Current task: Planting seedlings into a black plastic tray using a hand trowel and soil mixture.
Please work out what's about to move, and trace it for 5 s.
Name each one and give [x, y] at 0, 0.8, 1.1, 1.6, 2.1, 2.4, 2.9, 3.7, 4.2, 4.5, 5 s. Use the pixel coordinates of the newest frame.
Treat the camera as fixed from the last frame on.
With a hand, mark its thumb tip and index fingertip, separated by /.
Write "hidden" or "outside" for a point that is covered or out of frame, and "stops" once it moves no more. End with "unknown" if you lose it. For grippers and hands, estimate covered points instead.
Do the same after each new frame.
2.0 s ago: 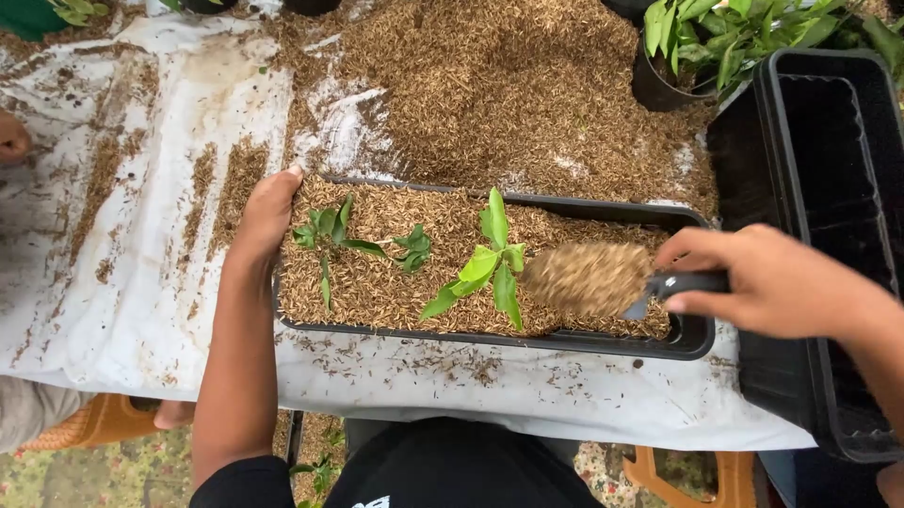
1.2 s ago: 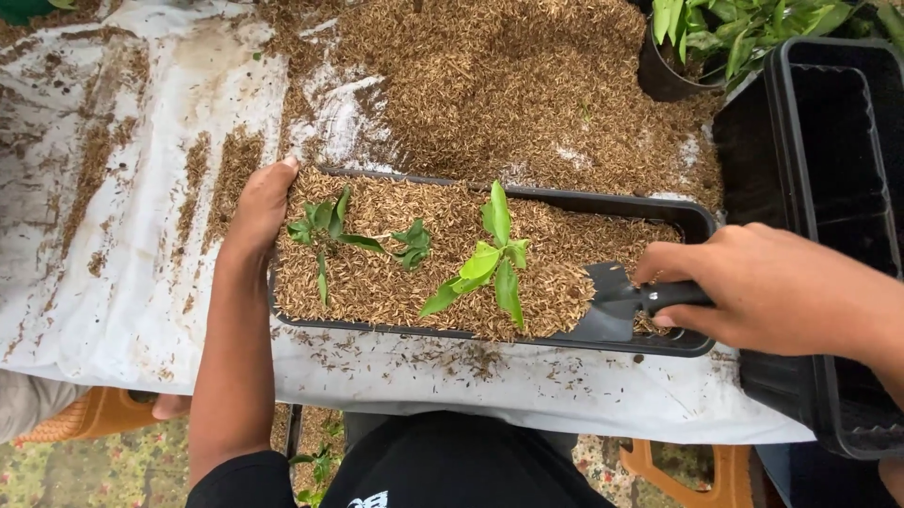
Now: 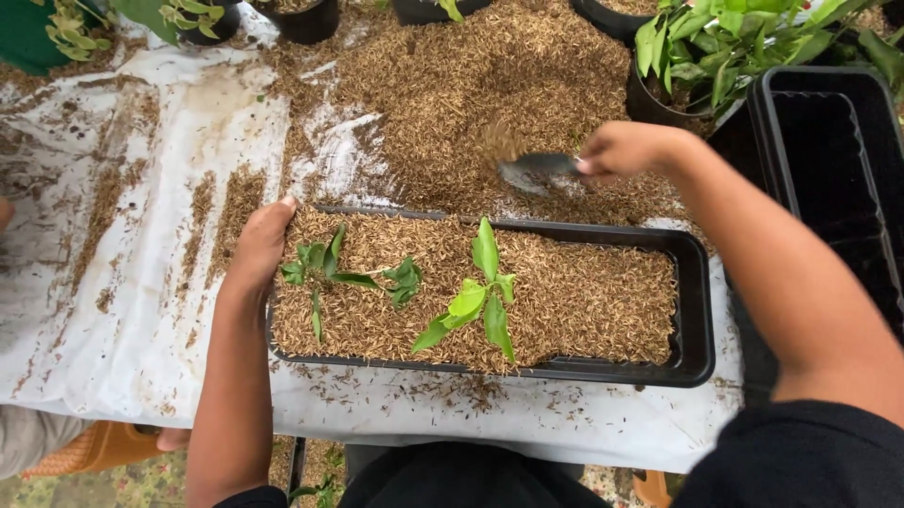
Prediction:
black hand trowel: [554, 168] [567, 229] [576, 194] [631, 97] [541, 141] [538, 145] [514, 180] [547, 195] [503, 244] [522, 206] [540, 158]
right hand: [582, 169]/[582, 169] [616, 245]/[604, 217] [635, 223]/[625, 187] [641, 164]/[647, 124] [559, 153]/[562, 156] [585, 149]/[568, 141] [564, 173]/[533, 158] [485, 220]/[471, 213] [485, 250]/[463, 247] [490, 221]/[478, 211] [509, 179]/[504, 169]

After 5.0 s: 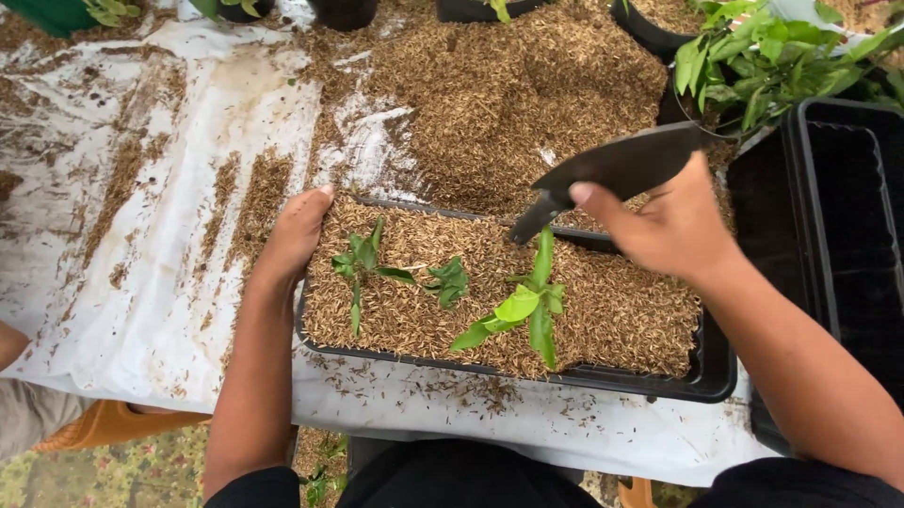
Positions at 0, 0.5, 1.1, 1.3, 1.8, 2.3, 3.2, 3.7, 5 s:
black hand trowel: [607, 172] [640, 233] [661, 319] [641, 337] [608, 372] [591, 340] [562, 337] [604, 364] [605, 337]
left hand: [333, 190]/[340, 209] [334, 187]/[334, 212] [333, 189]/[331, 191] [334, 190]/[332, 191] [327, 192]/[338, 214] [328, 196]/[337, 215] [324, 195]/[342, 207] [322, 196]/[338, 211] [332, 189]/[337, 197]
right hand: [573, 190]/[567, 180] [614, 244]/[603, 231] [629, 320]/[614, 302] [618, 337]/[600, 328] [592, 363]/[568, 362] [579, 332]/[551, 327] [561, 334]/[528, 328] [595, 360]/[563, 358] [585, 338]/[567, 324]

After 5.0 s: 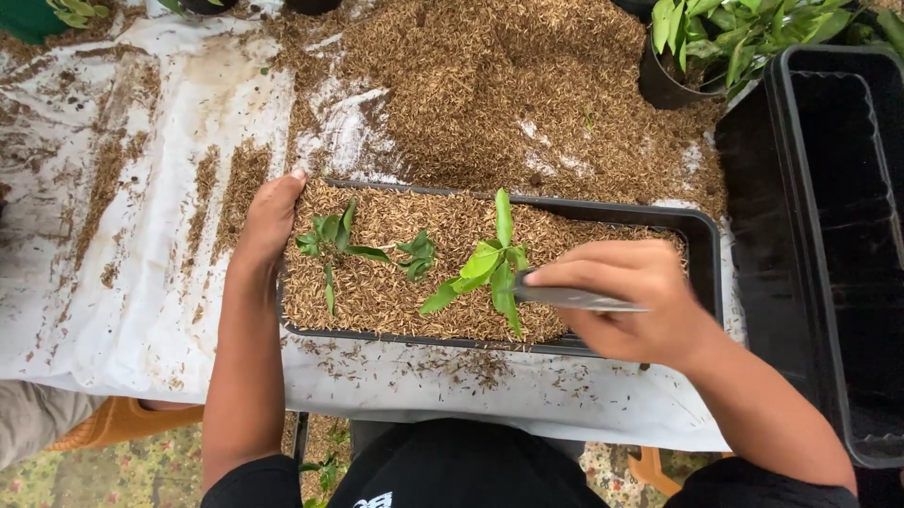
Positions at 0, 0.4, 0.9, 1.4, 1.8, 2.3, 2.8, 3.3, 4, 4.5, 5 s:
black hand trowel: [569, 296] [550, 336] [672, 112] [628, 175] [641, 109] [664, 143] [585, 107] [629, 129] [563, 288] [574, 261] [527, 279]
black rectangular planter tray with seedlings: [500, 270] [501, 270] [502, 267] [500, 261] [492, 239] stops
left hand: [305, 172]/[312, 181] [305, 172]/[315, 185] [314, 162]/[321, 172] [311, 172]/[308, 196] [302, 150]/[298, 174] [303, 141]/[292, 170] [311, 153]/[311, 168] [309, 142]/[303, 168] [307, 145]/[301, 172] [309, 145]/[304, 171] [312, 149]/[311, 172]
right hand: [550, 299]/[531, 286] [517, 338]/[502, 306] [648, 154]/[647, 131] [622, 187]/[620, 188] [637, 120]/[616, 111] [684, 167]/[688, 176] [603, 115]/[608, 121] [659, 144]/[663, 147] [602, 298]/[599, 284] [620, 284]/[618, 284] [576, 298]/[543, 270]

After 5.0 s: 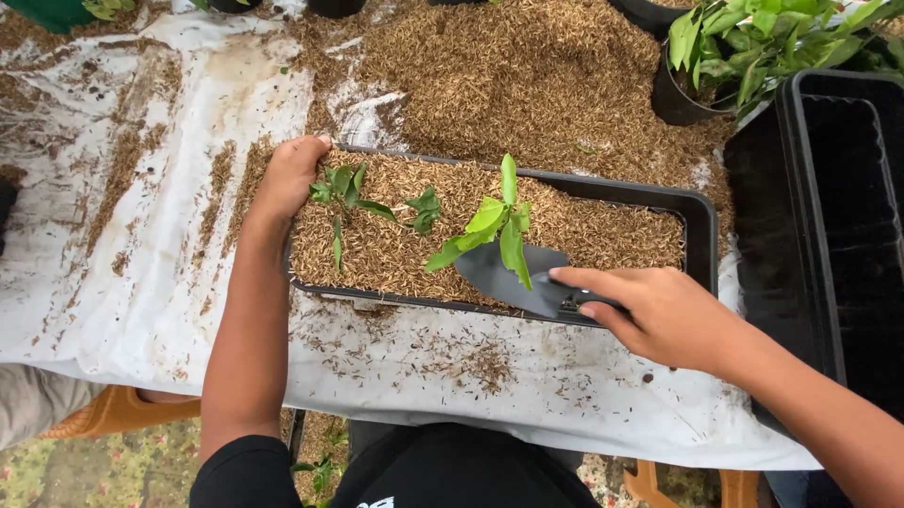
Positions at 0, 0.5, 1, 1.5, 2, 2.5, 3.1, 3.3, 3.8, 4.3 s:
black hand trowel: [537, 284] [526, 283] [527, 282] [525, 280] [516, 285] [521, 273] [523, 277] [527, 279] [562, 276] [666, 145]
left hand: [329, 147]/[327, 170] [330, 144]/[330, 151] [292, 137]/[327, 139] [302, 138]/[310, 136] [294, 135]/[305, 135] [299, 137]/[309, 137] [298, 133]/[308, 136] [297, 133]/[308, 137] [299, 127]/[304, 134] [301, 126]/[306, 133]
right hand: [585, 304]/[553, 275] [583, 298]/[541, 278] [577, 302]/[535, 282] [574, 302]/[535, 278] [573, 301]/[531, 281] [579, 294]/[538, 271] [577, 294]/[539, 277] [580, 298]/[541, 278] [617, 298]/[576, 274] [703, 160]/[680, 150]

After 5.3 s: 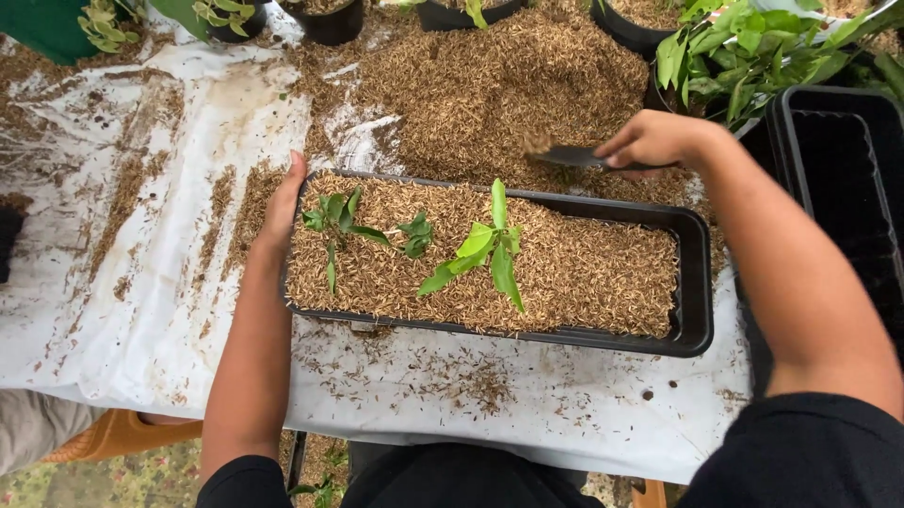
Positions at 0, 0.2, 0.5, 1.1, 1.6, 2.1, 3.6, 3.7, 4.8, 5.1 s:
black hand trowel: [585, 157] [555, 137] [575, 131] [562, 199] [602, 233] [549, 211] [537, 213] [534, 216] [529, 222] [534, 231]
right hand: [610, 158]/[596, 153] [574, 151]/[566, 137] [600, 150]/[585, 132] [615, 216]/[587, 194] [658, 253]/[615, 233] [607, 231]/[565, 208] [588, 232]/[551, 221] [581, 240]/[546, 226] [581, 253]/[537, 233] [589, 261]/[542, 245]

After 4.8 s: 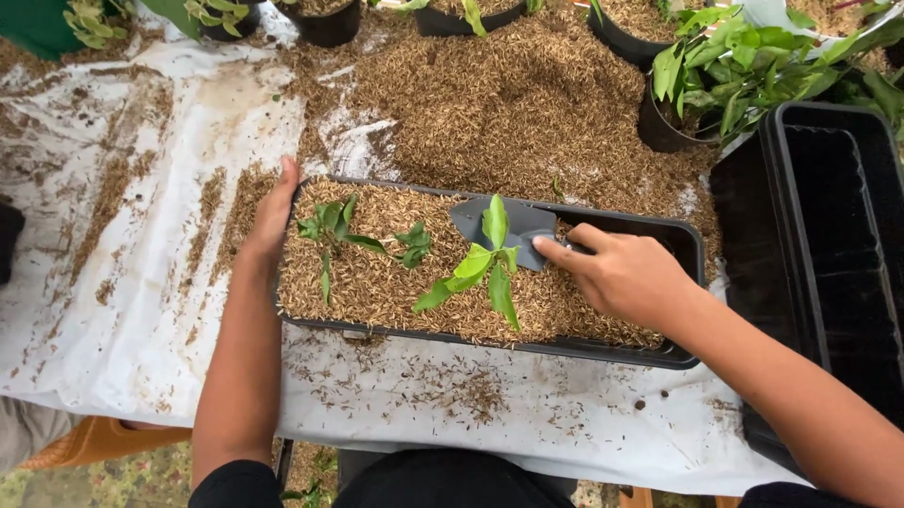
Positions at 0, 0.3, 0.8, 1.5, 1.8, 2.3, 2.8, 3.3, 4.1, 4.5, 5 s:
black hand trowel: [527, 233] [532, 242] [628, 166] [596, 139] [589, 186] [540, 206] [602, 125] [529, 206] [507, 227] [503, 201] [669, 184]
black rectangular planter tray with seedlings: [490, 270] [490, 267] [491, 268] [495, 267] [521, 270] stops
left hand: [286, 163]/[299, 172] [287, 164]/[311, 176] [305, 172]/[301, 173] [308, 179]/[312, 175] [335, 184]/[338, 180] [337, 184]/[343, 180] [336, 187]/[345, 181] [335, 188]/[342, 183] [336, 189]/[344, 184] [335, 189]/[340, 183] [335, 187]/[338, 181]
right hand: [579, 266]/[534, 244] [586, 273]/[540, 257] [663, 176]/[633, 173] [635, 166]/[606, 146] [638, 202]/[601, 156] [591, 190]/[549, 177] [645, 118]/[667, 102] [538, 183]/[544, 171] [520, 172]/[528, 181] [509, 181]/[530, 178] [718, 218]/[727, 176]

